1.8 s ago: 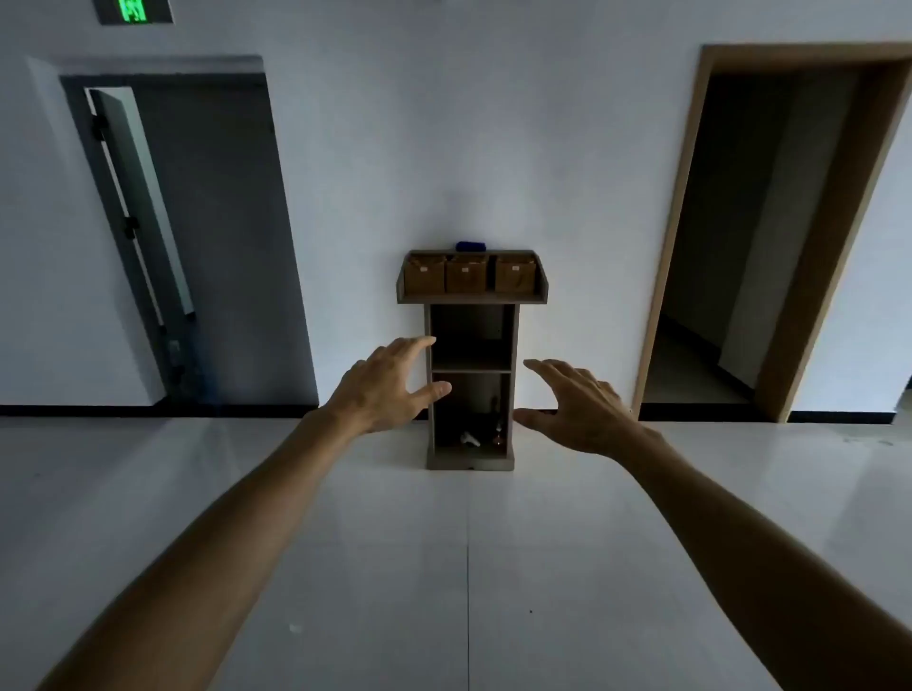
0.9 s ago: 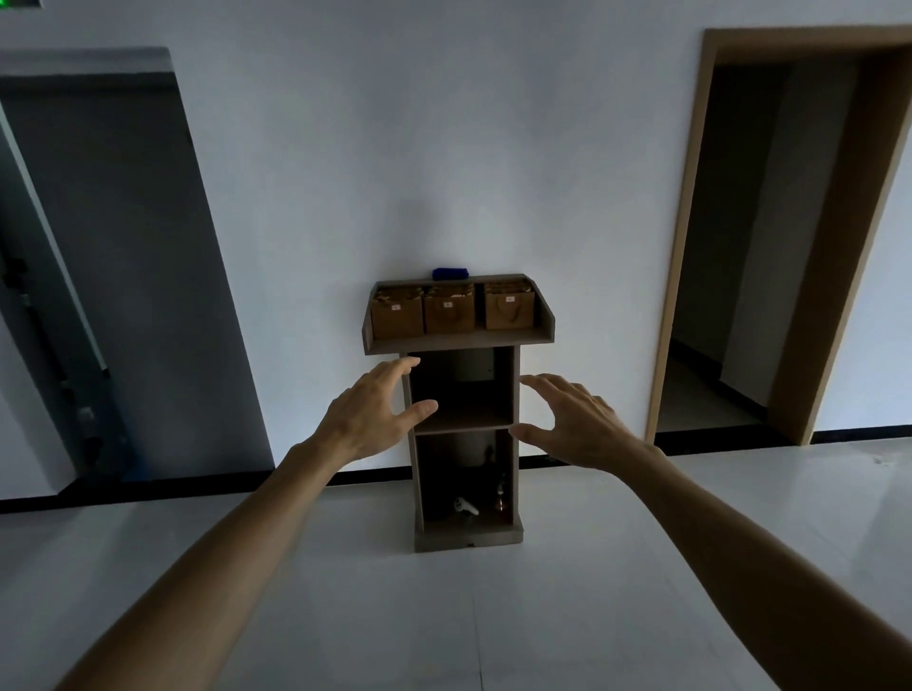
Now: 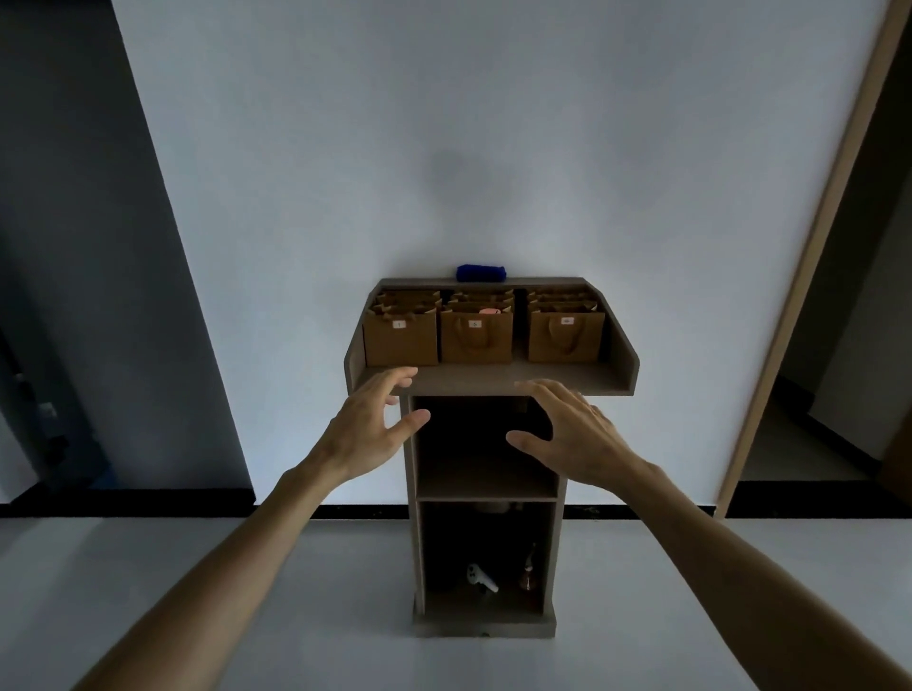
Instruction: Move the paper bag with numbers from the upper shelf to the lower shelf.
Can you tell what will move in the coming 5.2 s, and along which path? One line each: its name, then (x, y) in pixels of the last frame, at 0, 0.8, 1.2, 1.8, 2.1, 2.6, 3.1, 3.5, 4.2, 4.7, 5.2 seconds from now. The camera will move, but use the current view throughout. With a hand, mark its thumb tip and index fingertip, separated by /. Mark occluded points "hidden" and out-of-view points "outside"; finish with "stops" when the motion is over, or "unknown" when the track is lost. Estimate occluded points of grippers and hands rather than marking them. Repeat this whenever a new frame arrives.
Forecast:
brown paper bag numbered 1: (400, 338) (400, 338) (400, 338) (398, 329) (396, 327) (397, 323) stops
left hand: (427, 412)/(415, 370) (400, 333)/(399, 319) (381, 314)/(382, 309) (383, 306)/(385, 298) (383, 313)/(387, 312) (382, 306)/(391, 305) (383, 294)/(388, 294) (384, 307)/(388, 307) (384, 304)/(388, 304) (386, 302)/(389, 301) (379, 288)/(379, 284)
right hand: (506, 433)/(516, 382) (445, 343)/(448, 320) (428, 320)/(426, 306) (421, 327)/(417, 323) (423, 337)/(420, 333) (425, 317)/(423, 313) (433, 293)/(432, 290) (435, 307)/(433, 306) (431, 308)/(430, 306) (412, 311)/(411, 313) (407, 297)/(415, 305)

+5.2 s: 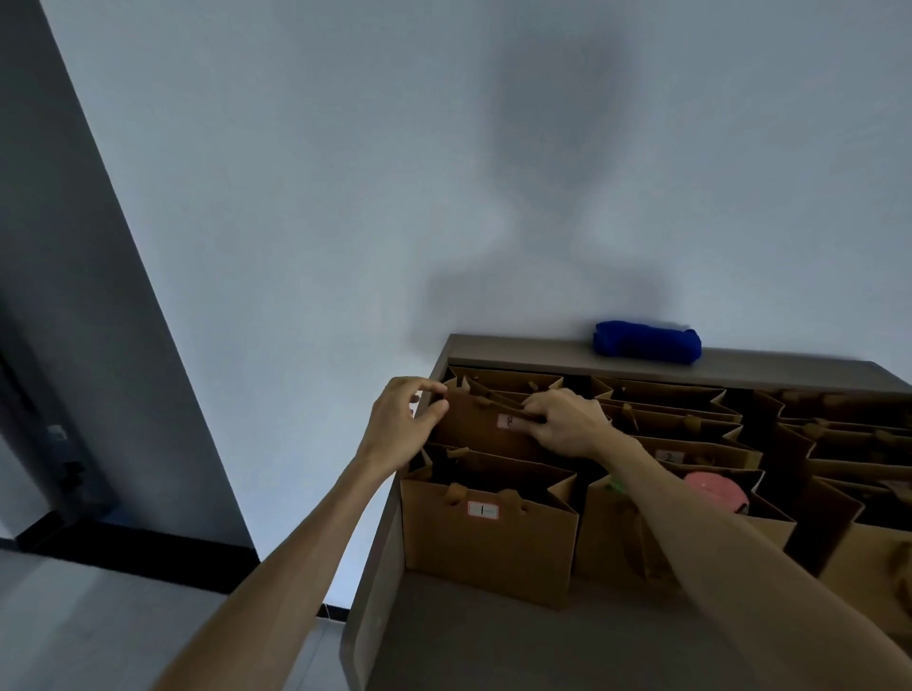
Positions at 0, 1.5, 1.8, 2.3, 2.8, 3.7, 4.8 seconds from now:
brown paper bag numbered 8: (487, 426) (444, 415) (442, 440) (542, 528) outside outside outside
left hand: (445, 401)/(445, 387) (352, 368)/(415, 357) (368, 379)/(417, 375) (435, 450)/(496, 443) outside/(545, 658) outside outside
right hand: (506, 420)/(520, 432) (484, 349)/(471, 373) (490, 378)/(490, 405) (585, 487)/(583, 490) outside outside outside

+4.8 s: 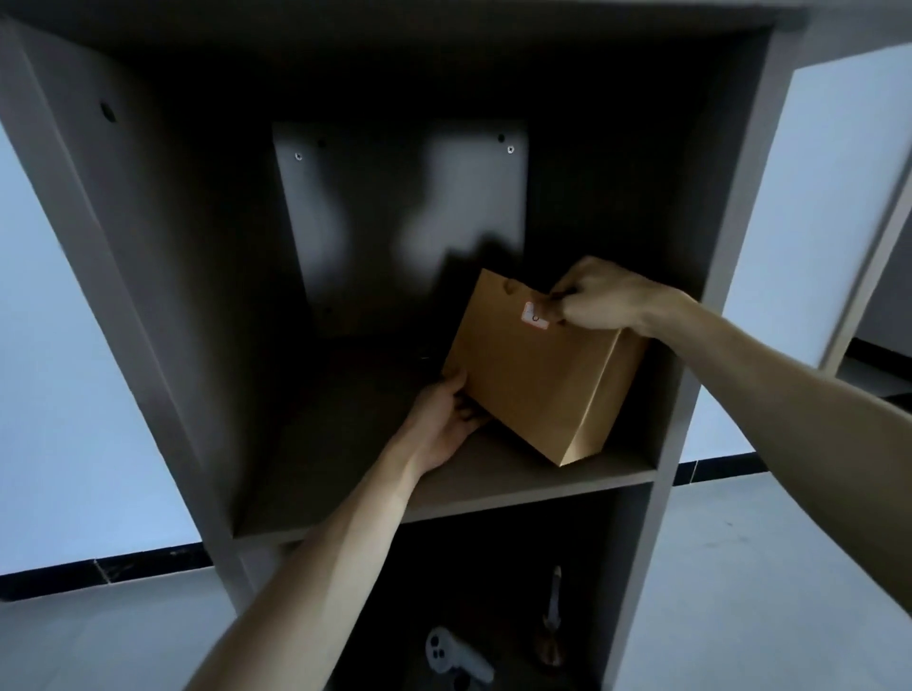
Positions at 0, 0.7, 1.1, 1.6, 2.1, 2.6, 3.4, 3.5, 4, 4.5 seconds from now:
brown paper bag numbered 8: (542, 368) (576, 377) (579, 385) (588, 382) (595, 368) (595, 368) (595, 368) (595, 368) hidden hidden
left hand: (469, 373)/(465, 372) (528, 372)/(514, 354) (536, 387)/(529, 361) (537, 375)/(539, 350) (523, 236)/(547, 214) outside outside outside outside outside
right hand: (528, 311)/(538, 320) (551, 309)/(558, 287) (553, 293)/(560, 310) (560, 274)/(564, 277) outside outside outside outside outside outside

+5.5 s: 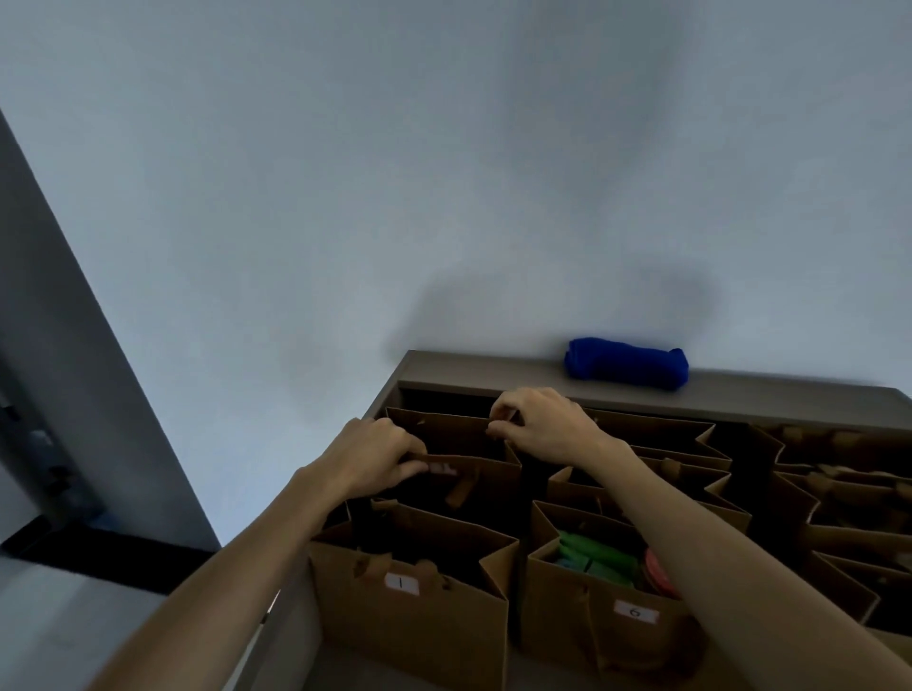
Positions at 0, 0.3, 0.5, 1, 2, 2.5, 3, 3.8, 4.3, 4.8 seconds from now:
brown paper bag numbered 6: (620, 606) (620, 606) (620, 606) (632, 621) (632, 618) (647, 618) (734, 569) outside outside outside
brown paper bag numbered 3: (450, 459) (459, 458) (475, 461) (448, 454) stops
left hand: (432, 456)/(436, 451) (448, 441)/(447, 436) (477, 442)/(484, 426) (594, 589)/(598, 557) (598, 588)/(590, 561) (623, 569)/(623, 510) (641, 537)/(584, 450) outside/(435, 686) outside outside
right hand: (488, 425)/(489, 417) (544, 422)/(539, 417) (609, 440)/(596, 430) (690, 625)/(659, 536) (689, 645)/(650, 516) (675, 613)/(648, 516) (816, 563)/(767, 469) outside outside outside

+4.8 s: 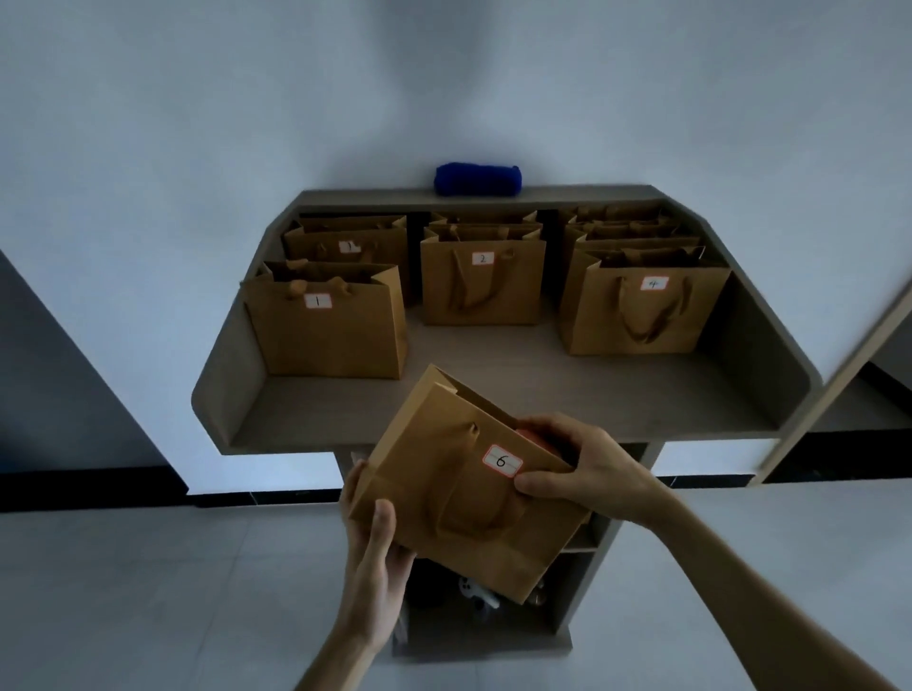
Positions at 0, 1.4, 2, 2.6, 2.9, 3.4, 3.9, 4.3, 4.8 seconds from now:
brown paper bag numbered 6: (467, 487) (470, 523) (495, 494) (500, 491) (517, 490) (525, 497) stops
left hand: (396, 516)/(374, 459) (422, 532)/(420, 502) (440, 505)/(429, 483) (485, 502)/(479, 482) (496, 492)/(498, 476) (499, 493)/(501, 483) (474, 557)/(479, 551) (481, 529)/(494, 524) (490, 429)/(507, 429)
right hand: (516, 480)/(513, 420) (489, 534)/(493, 491) (492, 487)/(500, 458) (492, 498)/(494, 469) (522, 475)/(509, 468) (524, 480)/(514, 469) (533, 542)/(526, 534) (538, 496)/(530, 485) (557, 307)/(546, 293)

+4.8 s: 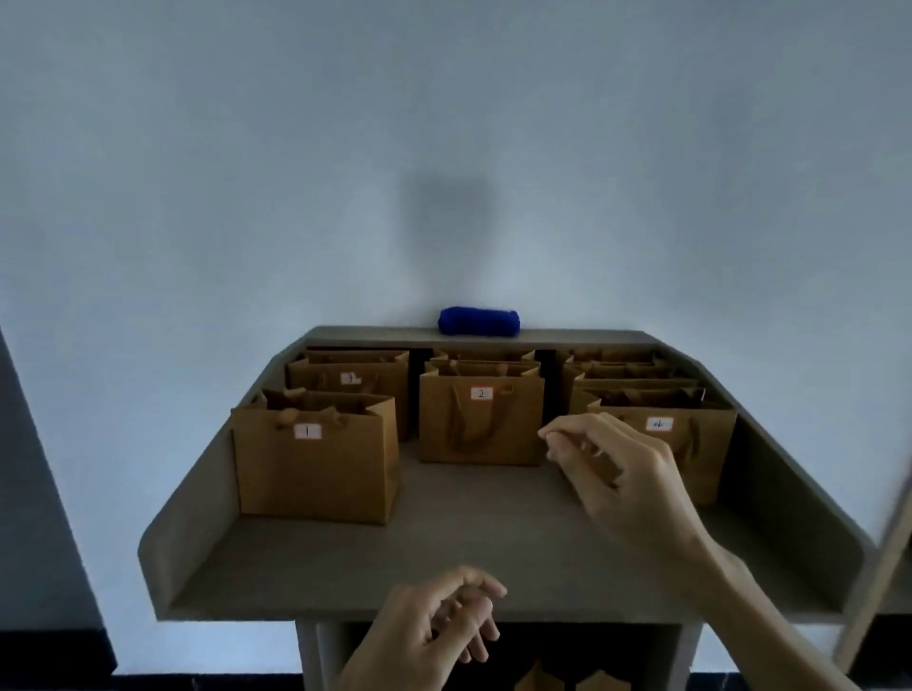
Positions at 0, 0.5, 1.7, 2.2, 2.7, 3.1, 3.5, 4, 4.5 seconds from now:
brown paper bag numbered 2: (480, 416) (480, 416) (483, 414) (476, 437) (480, 416) (455, 428) (480, 447) (500, 458) (497, 461)
left hand: (484, 596)/(504, 597) (457, 453)/(472, 449) (450, 351)/(456, 345) (448, 386)/(464, 379) (447, 364)/(455, 358) (430, 363)/(437, 368) (448, 381)/(457, 385) (471, 404)/(482, 403) (467, 360)/(473, 344)
right hand: (555, 445)/(542, 430) (542, 360)/(531, 351) (515, 386)/(513, 382) (522, 413)/(525, 407) (517, 383)/(512, 387) (487, 385)/(488, 391) (512, 406)/(515, 406) (536, 394)/(536, 398) (523, 364)/(512, 354)

